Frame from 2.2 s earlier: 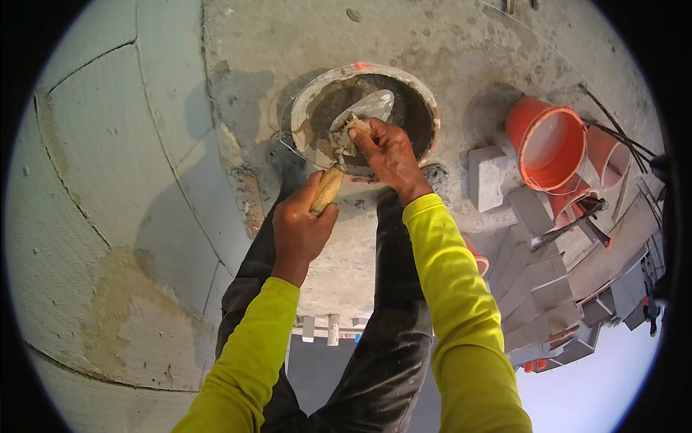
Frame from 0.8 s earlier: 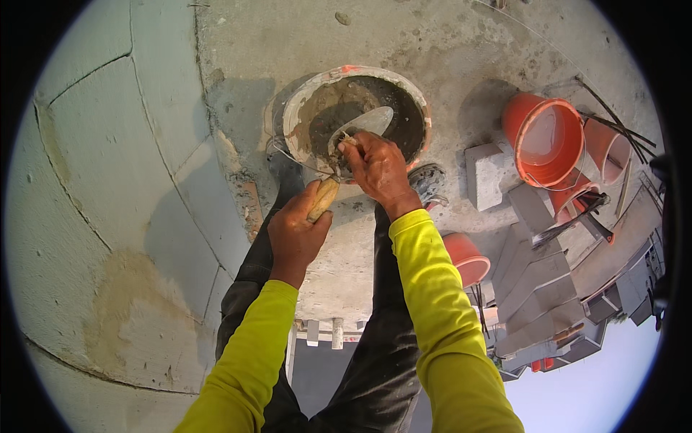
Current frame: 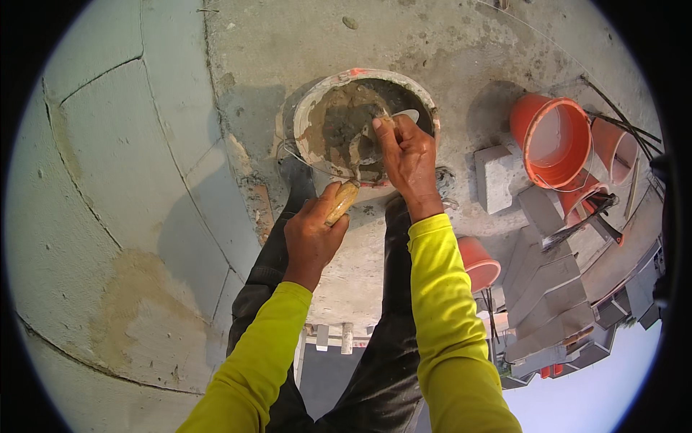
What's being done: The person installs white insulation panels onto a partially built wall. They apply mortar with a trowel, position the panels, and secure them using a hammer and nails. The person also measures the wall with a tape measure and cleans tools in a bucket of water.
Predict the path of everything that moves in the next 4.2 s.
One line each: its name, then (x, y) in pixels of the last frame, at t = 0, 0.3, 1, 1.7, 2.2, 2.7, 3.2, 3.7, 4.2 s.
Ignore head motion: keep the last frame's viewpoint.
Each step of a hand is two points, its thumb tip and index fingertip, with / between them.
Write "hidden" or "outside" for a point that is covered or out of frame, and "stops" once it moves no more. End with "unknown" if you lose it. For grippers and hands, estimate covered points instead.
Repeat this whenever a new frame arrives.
wooden-handled trowel: (359, 168) (347, 156) (341, 177) (336, 187) (356, 195) (350, 176) (382, 183) (440, 172) (436, 96)
small flat scraper shard: (383, 118) (410, 117) (354, 162) (397, 134) (431, 171) (464, 248) (430, 220) stops
claw hammer: (442, 214) (442, 214) (442, 214) (442, 214) (442, 214) (442, 214) (442, 214) (435, 224) (526, 271)
left hand: (339, 216)/(333, 184) (340, 211)/(328, 183) (308, 208)/(339, 221) (303, 217)/(339, 232) (328, 235)/(336, 237) (337, 228)/(319, 208) (361, 246)/(357, 228) (423, 222)/(421, 210) (387, 131)/(390, 111)
right hand: (370, 134)/(379, 144) (403, 125)/(405, 129) (370, 169)/(370, 156) (397, 142)/(397, 136) (428, 177)/(424, 172) (456, 245)/(464, 238) (405, 233)/(416, 232) (401, 225)/(408, 225) (457, 266)/(464, 262)

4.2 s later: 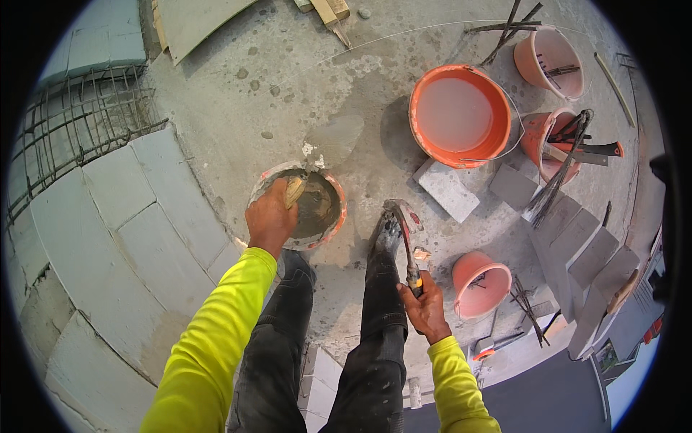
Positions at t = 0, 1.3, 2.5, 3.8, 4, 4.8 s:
wooden-handled trowel: (314, 162) (282, 188) (410, 122) (338, 188) (320, 228) (310, 210)
claw hammer: (410, 258) (417, 250) (432, 251) stops
mortar-crusted orange bucket: (299, 206) (299, 206) (299, 206) (311, 198) stops
left hand: (293, 204)/(283, 191) (272, 214)/(289, 223) (435, 116)/(442, 117) (279, 221)/(278, 218) (282, 226)/(280, 221) (273, 215)/(270, 214)
right hand: (401, 283)/(410, 277) (416, 278)/(425, 272) (458, 122)/(450, 119) (361, 219)/(356, 198) (336, 258)/(331, 234) (346, 230)/(336, 208)

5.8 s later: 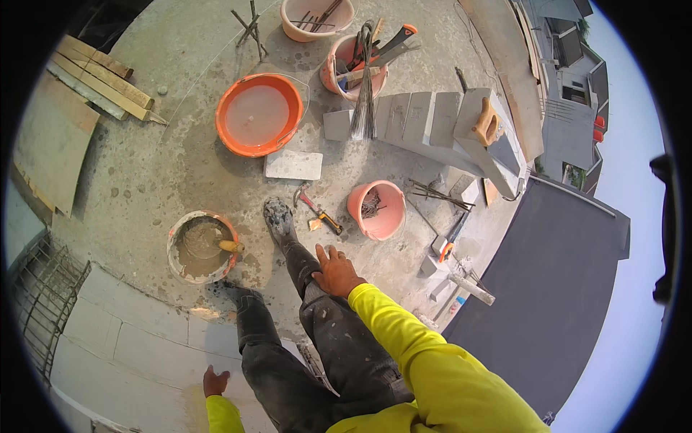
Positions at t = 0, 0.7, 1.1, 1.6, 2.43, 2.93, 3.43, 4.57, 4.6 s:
white tape measure: hidden (521, 186) (521, 186) (521, 186) (486, 283) (415, 431) outside hidden hidden
left hand: (226, 374)/(210, 366) (179, 358)/(158, 324) (219, 375)/(203, 358) (300, 412)/(287, 407) (428, 342)/(416, 335) (387, 418)/(385, 400) outside outside outside
right hand: (318, 273)/(322, 244) (394, 387)/(378, 345) (419, 321)/(426, 308) (506, 192)/(515, 188) (476, 274)/(468, 271) outside/(402, 419) outside unknown

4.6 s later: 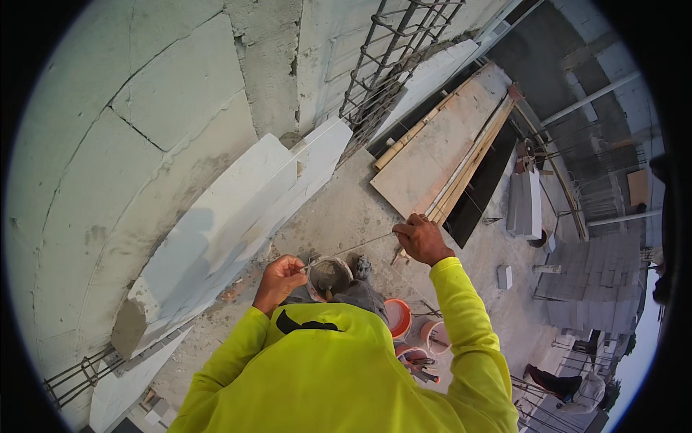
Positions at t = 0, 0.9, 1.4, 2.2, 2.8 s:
white tape measure: (411, 229) (486, 147) (459, 151) (434, 152) (430, 155)
left hand: (302, 274)/(300, 264) (300, 202)/(298, 202) (287, 188)/(289, 189) (284, 186)/(286, 188) (281, 188)/(284, 189)
right hand: (401, 237)/(397, 230) (485, 157)/(483, 155) (455, 160)/(454, 157) (429, 159)/(429, 154) (426, 161)/(427, 157)

